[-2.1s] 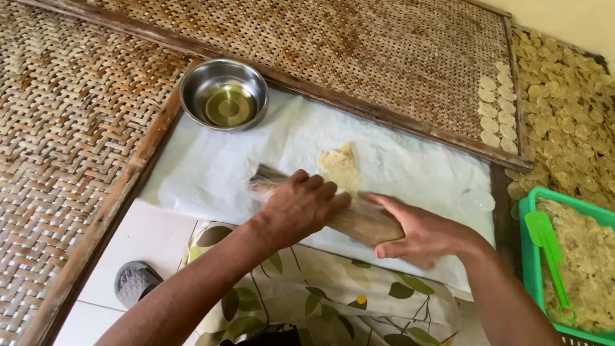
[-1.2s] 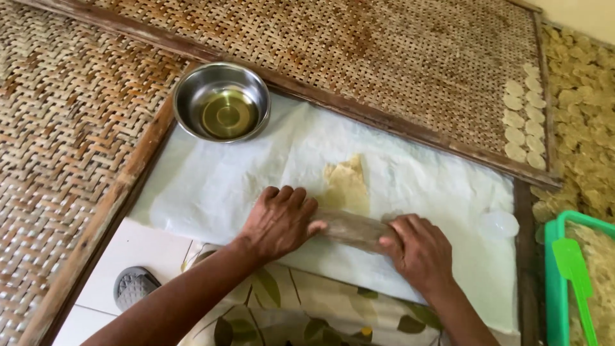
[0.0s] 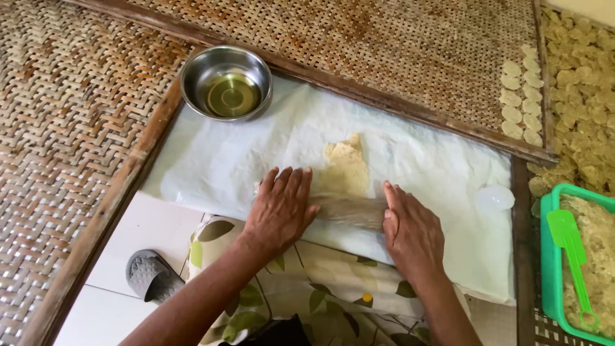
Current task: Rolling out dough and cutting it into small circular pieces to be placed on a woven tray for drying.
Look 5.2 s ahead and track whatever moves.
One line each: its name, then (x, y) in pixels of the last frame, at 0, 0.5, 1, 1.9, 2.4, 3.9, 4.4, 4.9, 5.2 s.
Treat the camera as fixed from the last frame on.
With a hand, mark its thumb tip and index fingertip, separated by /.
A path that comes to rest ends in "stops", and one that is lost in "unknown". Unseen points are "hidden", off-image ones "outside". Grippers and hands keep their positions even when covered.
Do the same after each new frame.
plastic-wrapped wooden rolling pin: (344, 210) (349, 180) (346, 147) (347, 157) (351, 162) (339, 163) (337, 159) (333, 163) (334, 168)
left hand: (317, 207)/(304, 169) (307, 192)/(307, 162) (316, 157)/(313, 130) (328, 140)/(327, 117) (329, 154)/(322, 130) (307, 164)/(321, 129) (338, 135)/(339, 103) (327, 143)/(327, 112) (324, 149)/(316, 123)
right hand: (388, 212)/(388, 184) (380, 210)/(386, 172) (373, 158)/(383, 137) (385, 143)/(376, 131) (389, 154)/(385, 138) (373, 193)/(374, 158) (364, 151)/(362, 131) stops

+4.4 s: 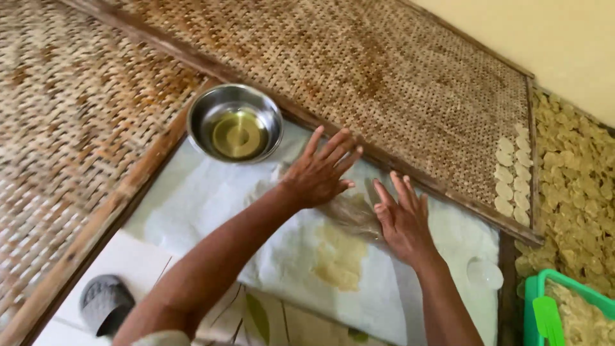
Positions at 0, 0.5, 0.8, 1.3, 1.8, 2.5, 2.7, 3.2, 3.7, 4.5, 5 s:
plastic-wrapped wooden rolling pin: (348, 211) (343, 215) (344, 221) (342, 242) (340, 280) (357, 219) (350, 235) (358, 233) (358, 228) (346, 274) outside
flat piece of pale yellow dough: (342, 245) (342, 245) (342, 245) (342, 245) (342, 245) (342, 245) (342, 245) (342, 245) (340, 247) (350, 213) (344, 221)
left hand: (353, 186)/(359, 151) (340, 194)/(344, 159) (336, 201)/(330, 168) (331, 231)/(323, 193) (315, 307)/(316, 254) (350, 204)/(351, 166) (333, 249)/(336, 209) (327, 240)/(339, 215) (328, 238)/(336, 207) (317, 264)/(333, 243) outside/(303, 334)
right hand: (378, 207)/(379, 182) (380, 209)/(377, 181) (382, 214)/(376, 185) (384, 239)/(382, 208) (370, 305)/(380, 268) (388, 205)/(392, 177) (379, 235)/(390, 202) (346, 318)/(347, 298) (356, 270)/(356, 265) (383, 252)/(371, 241) (347, 270)/(349, 262)

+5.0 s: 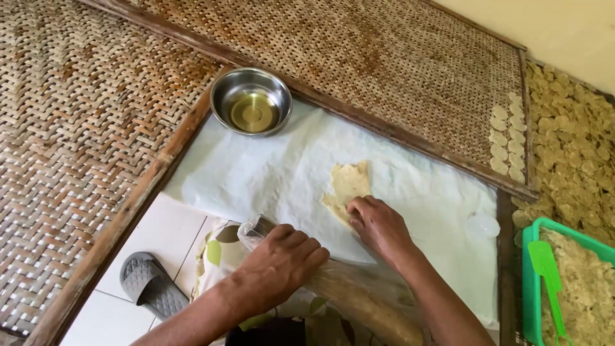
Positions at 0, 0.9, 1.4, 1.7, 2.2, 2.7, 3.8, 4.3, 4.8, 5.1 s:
plastic-wrapped wooden rolling pin: (334, 284) (346, 292) (338, 248) (348, 221) (357, 191) (351, 205) (355, 235) (366, 183) (353, 180) (347, 196)
left hand: (303, 272)/(318, 258) (314, 279)/(332, 262) (299, 239)/(336, 220) (314, 227)/(322, 199) (340, 163)/(349, 129) (330, 190)/(327, 163) (323, 237)/(335, 199) (350, 158)/(361, 123) (333, 157)/(339, 124) (324, 179)/(321, 152)
right hand: (351, 220)/(352, 213) (357, 210)/(343, 197) (382, 294)/(366, 247) (368, 252)/(373, 216) (383, 180)/(378, 163) (386, 200)/(376, 177) (384, 262)/(392, 229) (401, 180)/(400, 179) (391, 173)/(384, 158) (383, 196)/(383, 174)

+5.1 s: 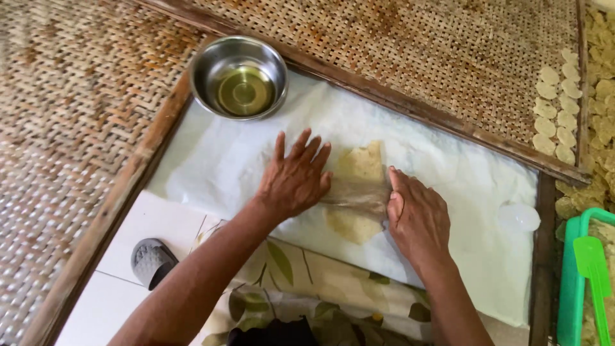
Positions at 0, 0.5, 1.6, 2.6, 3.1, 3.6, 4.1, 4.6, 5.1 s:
plastic-wrapped wooden rolling pin: (354, 194) (361, 215) (367, 180) (368, 203) (369, 236) (364, 236) (372, 182) (362, 182) (355, 176)
left hand: (327, 176)/(323, 144) (330, 219)/(330, 170) (328, 139)/(346, 103) (342, 188)/(336, 157) (343, 234)/(340, 189) (320, 232)/(333, 196) (341, 170)/(357, 139) (366, 147)/(364, 105) (350, 141)/(360, 107)
right hand: (395, 195)/(395, 169) (392, 244)/(396, 201) (409, 162)/(400, 147) (414, 192)/(407, 169) (418, 238)/(415, 208) (397, 267)/(405, 228) (394, 216)/(405, 181) (384, 170)/(385, 149) (383, 160)/(380, 137)

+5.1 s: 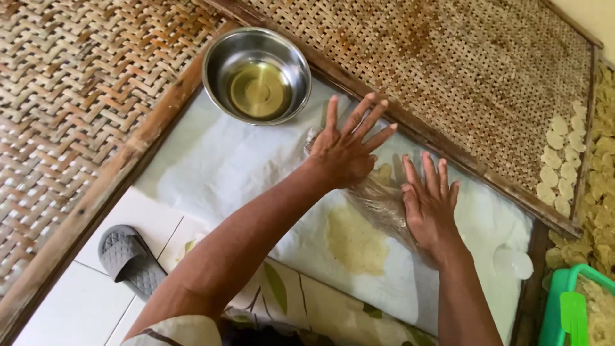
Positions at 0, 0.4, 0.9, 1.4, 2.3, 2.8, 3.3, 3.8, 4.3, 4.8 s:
plastic-wrapped wooden rolling pin: (375, 200) (375, 210) (368, 232) (371, 259) (385, 223) (403, 179) (401, 200) (402, 232) (393, 264) (391, 263)
left hand: (377, 161)/(394, 127) (364, 179)/(366, 140) (349, 223)/(338, 185) (337, 270)/(335, 225) (342, 213)/(359, 191) (383, 153)/(397, 113) (378, 190)/(372, 151) (365, 237)/(372, 197) (341, 267)/(359, 235) (344, 251)/(364, 208)
right hand: (408, 188)/(406, 161) (405, 199)/(408, 168) (405, 222)/(404, 190) (407, 258)/(409, 221) (409, 249)/(421, 216) (444, 155)/(439, 133) (450, 187)/(443, 164) (447, 233)/(449, 209) (429, 289)/(449, 259) (418, 301)/(440, 260)

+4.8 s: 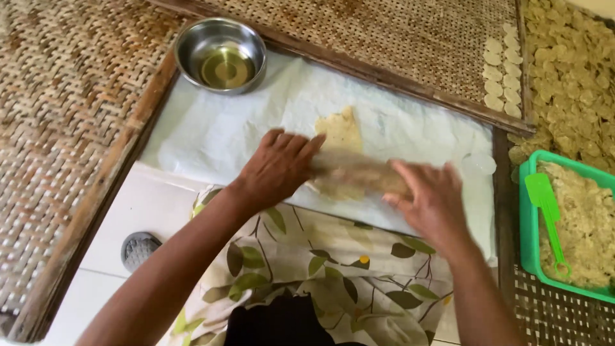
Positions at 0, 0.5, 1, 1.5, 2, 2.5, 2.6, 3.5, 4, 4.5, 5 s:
plastic-wrapped wooden rolling pin: (354, 172) (352, 174) (360, 138) (350, 161) (348, 181) (356, 199) (353, 202) (361, 126) (349, 150) (348, 185) (362, 183)
left hand: (315, 172)/(321, 132) (327, 173)/(318, 134) (327, 94)/(332, 58) (324, 142)/(316, 112) (319, 176)/(306, 149) (320, 206)/(313, 165) (315, 214)/(313, 170) (349, 91)/(350, 50) (329, 144)/(316, 115) (317, 197)/(312, 158) (308, 193)/(327, 152)
right hand: (383, 199)/(392, 163) (379, 182)/(387, 175) (398, 108)/(401, 112) (384, 149)/(375, 135) (385, 180)/(374, 161) (389, 212)/(386, 186) (380, 223)/(385, 190) (388, 103)/(386, 82) (375, 141)/(369, 125) (370, 190)/(363, 168) (386, 213)/(393, 176)

